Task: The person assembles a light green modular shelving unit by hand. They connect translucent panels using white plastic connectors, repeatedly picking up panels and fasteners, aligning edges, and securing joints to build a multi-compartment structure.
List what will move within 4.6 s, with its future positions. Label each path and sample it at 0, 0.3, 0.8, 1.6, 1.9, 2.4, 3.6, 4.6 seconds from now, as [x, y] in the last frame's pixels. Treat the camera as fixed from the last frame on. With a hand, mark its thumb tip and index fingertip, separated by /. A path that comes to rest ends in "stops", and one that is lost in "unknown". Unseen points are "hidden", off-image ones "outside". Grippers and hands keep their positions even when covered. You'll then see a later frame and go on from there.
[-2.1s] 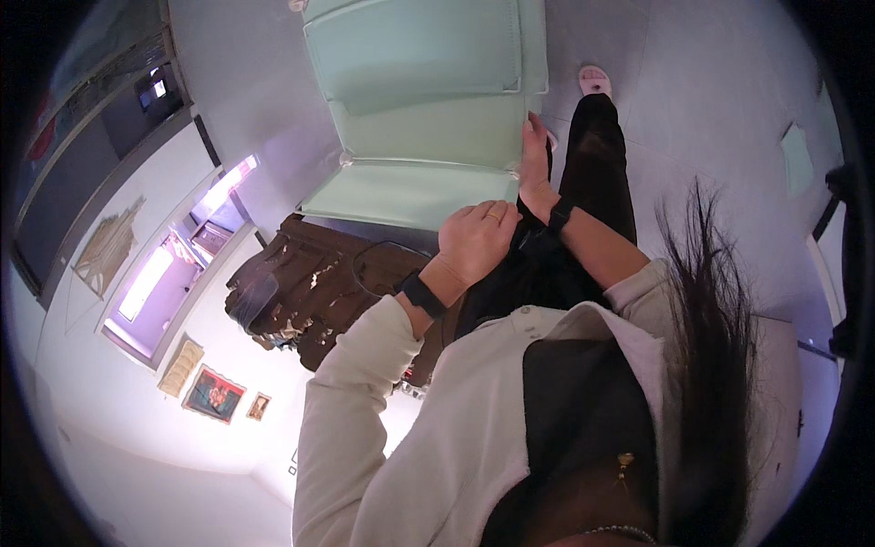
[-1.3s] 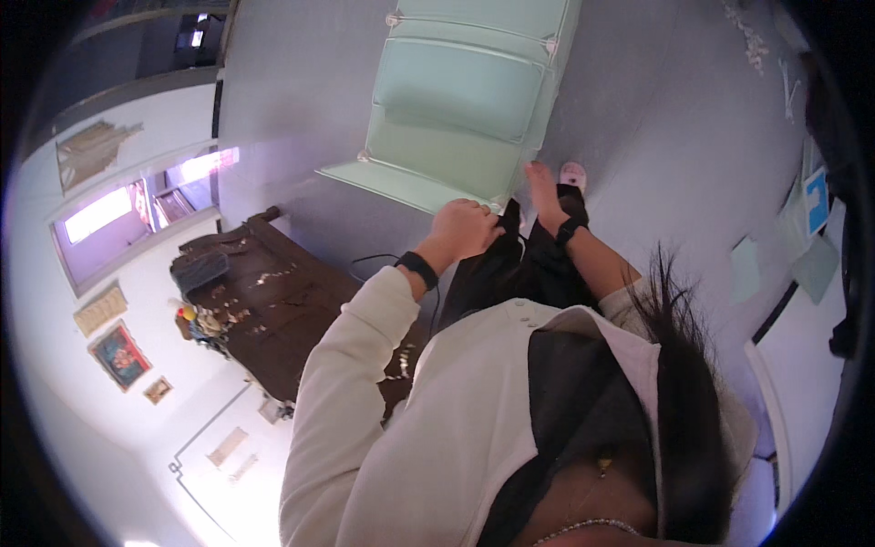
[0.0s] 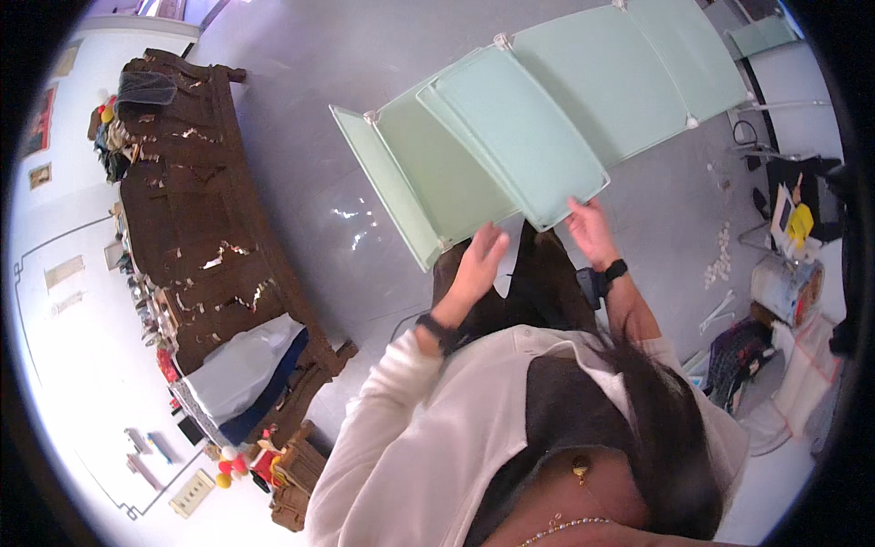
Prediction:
light green rectangular plastic panel: [520, 134] [502, 146] [510, 136] [556, 74] [555, 79] [549, 80] [553, 86] [564, 98]
light green rectangular plastic panel: [476, 144] [453, 151] stops
left hand: [496, 237]/[491, 223] [483, 187]/[482, 185] [468, 187]/[469, 189] [554, 165]/[539, 145] [564, 161]/[549, 142] [519, 91]/[508, 75] [501, 42]/[504, 33] [493, 19]/[504, 10]
right hand: [571, 200]/[571, 183] [559, 192]/[558, 180] [554, 164]/[558, 165] [603, 126]/[602, 120] [601, 130]/[600, 123] [593, 134]/[595, 130] [593, 145]/[595, 139] [598, 157]/[601, 151]

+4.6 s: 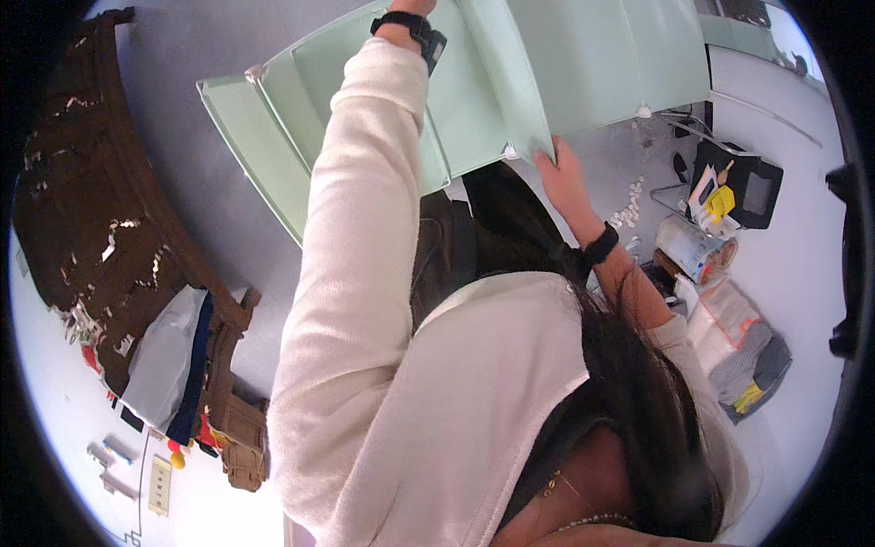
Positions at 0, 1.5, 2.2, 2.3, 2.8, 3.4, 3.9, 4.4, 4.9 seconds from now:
light green rectangular plastic panel: [511, 68] [400, 86] [414, 88] [413, 90] [424, 73] [466, 43] [493, 56] stops
light green rectangular plastic panel: [328, 89] [328, 89] [328, 89] [328, 89] [328, 89] [328, 89] [328, 89] [382, 101] [577, 113]
left hand: outside outside outside outside outside [572, 166]/[582, 141] [495, 151]/[489, 119] [354, 138]/[354, 146] [589, 262]/[594, 236]
right hand: [537, 145]/[540, 133] [540, 148]/[525, 129] [543, 144]/[529, 135] [545, 147]/[529, 134] [543, 145]/[528, 130] [534, 135]/[513, 128] [544, 136]/[530, 132] [580, 187]/[574, 182] [622, 280]/[651, 208]

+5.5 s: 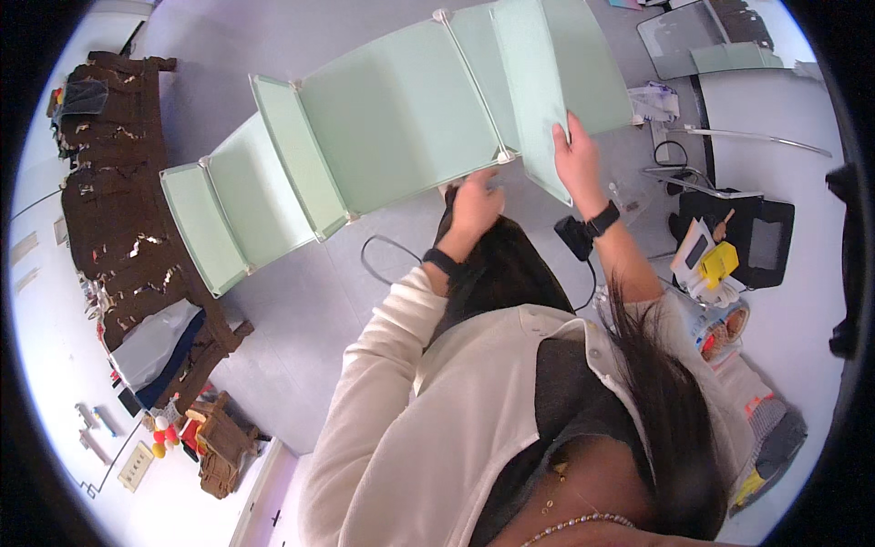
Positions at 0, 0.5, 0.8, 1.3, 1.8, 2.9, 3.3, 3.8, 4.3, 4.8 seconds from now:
light green rectangular plastic panel: [530, 93] [503, 78] [490, 78] [470, 59] [471, 51] [471, 64] [464, 47] [464, 46] [459, 73] [450, 72]
left hand: [500, 187]/[496, 170] [512, 172]/[519, 177] [516, 167]/[522, 175] [460, 70]/[461, 69] [439, 22]/[445, 13] outside outside outside [419, 12]/[426, 16] [409, 18]/[418, 15]
right hand: [557, 125]/[561, 106] [528, 99]/[532, 79] [515, 93]/[516, 75] [510, 95]/[507, 71] [502, 104]/[505, 85] [508, 144]/[515, 134] [503, 130]/[506, 127] [489, 133]/[501, 118] [538, 159]/[512, 160] [527, 138]/[509, 126]

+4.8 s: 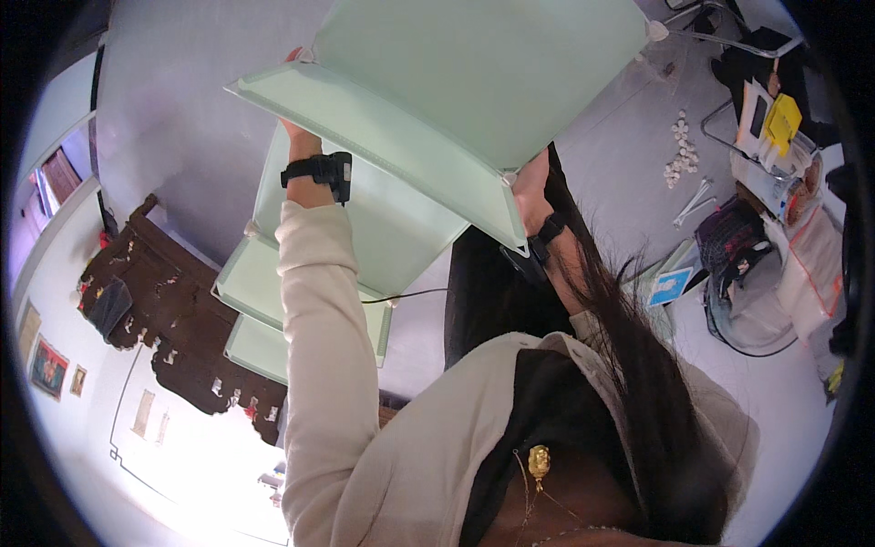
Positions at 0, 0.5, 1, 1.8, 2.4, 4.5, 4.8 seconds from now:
light green rectangular plastic panel: [390, 144] [440, 135] stops
light green rectangular plastic panel: hidden hidden [573, 312] [573, 312] [573, 312] [497, 339] [616, 275]
light green rectangular plastic panel: hidden hidden hidden hidden hidden [435, 387] [476, 296]
left hand: [296, 69]/[303, 51] [274, 93]/[277, 80] [536, 193]/[528, 168] [700, 265]/[695, 255] [700, 307]/[698, 299] [492, 403]/[482, 393] [474, 360]/[458, 344]
right hand: [534, 126]/[505, 119] [530, 150]/[517, 151] [639, 284]/[631, 280] [593, 348]/[587, 343] [576, 320]/[570, 320] [540, 389]/[534, 380] [634, 363]/[634, 348]

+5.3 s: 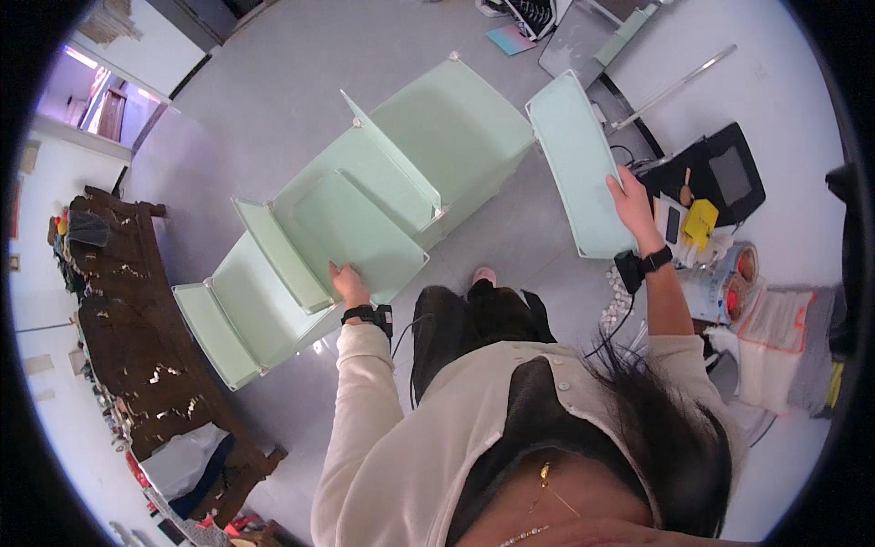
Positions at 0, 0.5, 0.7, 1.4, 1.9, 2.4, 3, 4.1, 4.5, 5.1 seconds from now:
light green rectangular plastic panel: [580, 164] [539, 61] [512, 45] [519, 49] [530, 67] [504, 59] [504, 60] [504, 66] [504, 68] [496, 70]
left hand: [345, 263]/[331, 259] [370, 256]/[349, 256] [410, 248]/[393, 253] [512, 146]/[508, 141] [544, 152]/[536, 128] [543, 152]/[530, 130] [542, 147]/[527, 128] [540, 137]/[520, 112] stops
right hand: [611, 177]/[611, 167] [559, 55]/[562, 49] [528, 33]/[526, 26] [528, 28]/[523, 17] [543, 52]/[535, 31] [519, 52]/[508, 32] [521, 53]/[510, 34] [513, 59]/[500, 38] [514, 64]/[501, 42] [506, 67]/[496, 45]

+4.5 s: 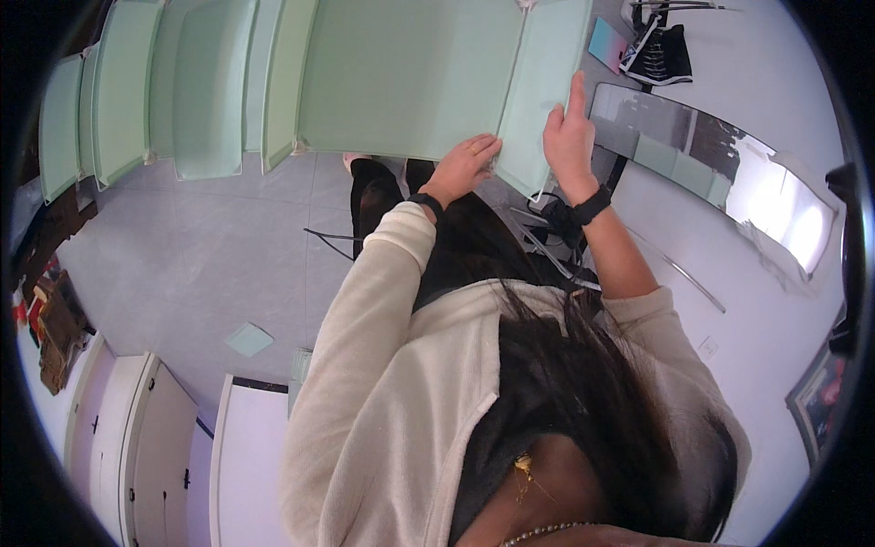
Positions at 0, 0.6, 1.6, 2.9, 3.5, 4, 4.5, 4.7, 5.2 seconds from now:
light green rectangular plastic panel: [544, 93] [536, 85] [512, 100] [538, 85] [531, 88] [532, 88] [537, 106] stops
left hand: [487, 174]/[501, 142] [488, 173]/[497, 139] [427, 181]/[432, 164] [537, 174]/[512, 164] [517, 178]/[509, 162] [516, 169]/[511, 160] [513, 212]/[478, 197] [461, 256]/[438, 248] [372, 365]/[364, 360]
right hand: [557, 110]/[581, 77] [544, 99]/[572, 69] outside [580, 19]/[546, 7] outside/[551, 4] outside/[543, 5] [601, 36]/[577, 12] [585, 140]/[570, 122] [362, 336]/[351, 327]

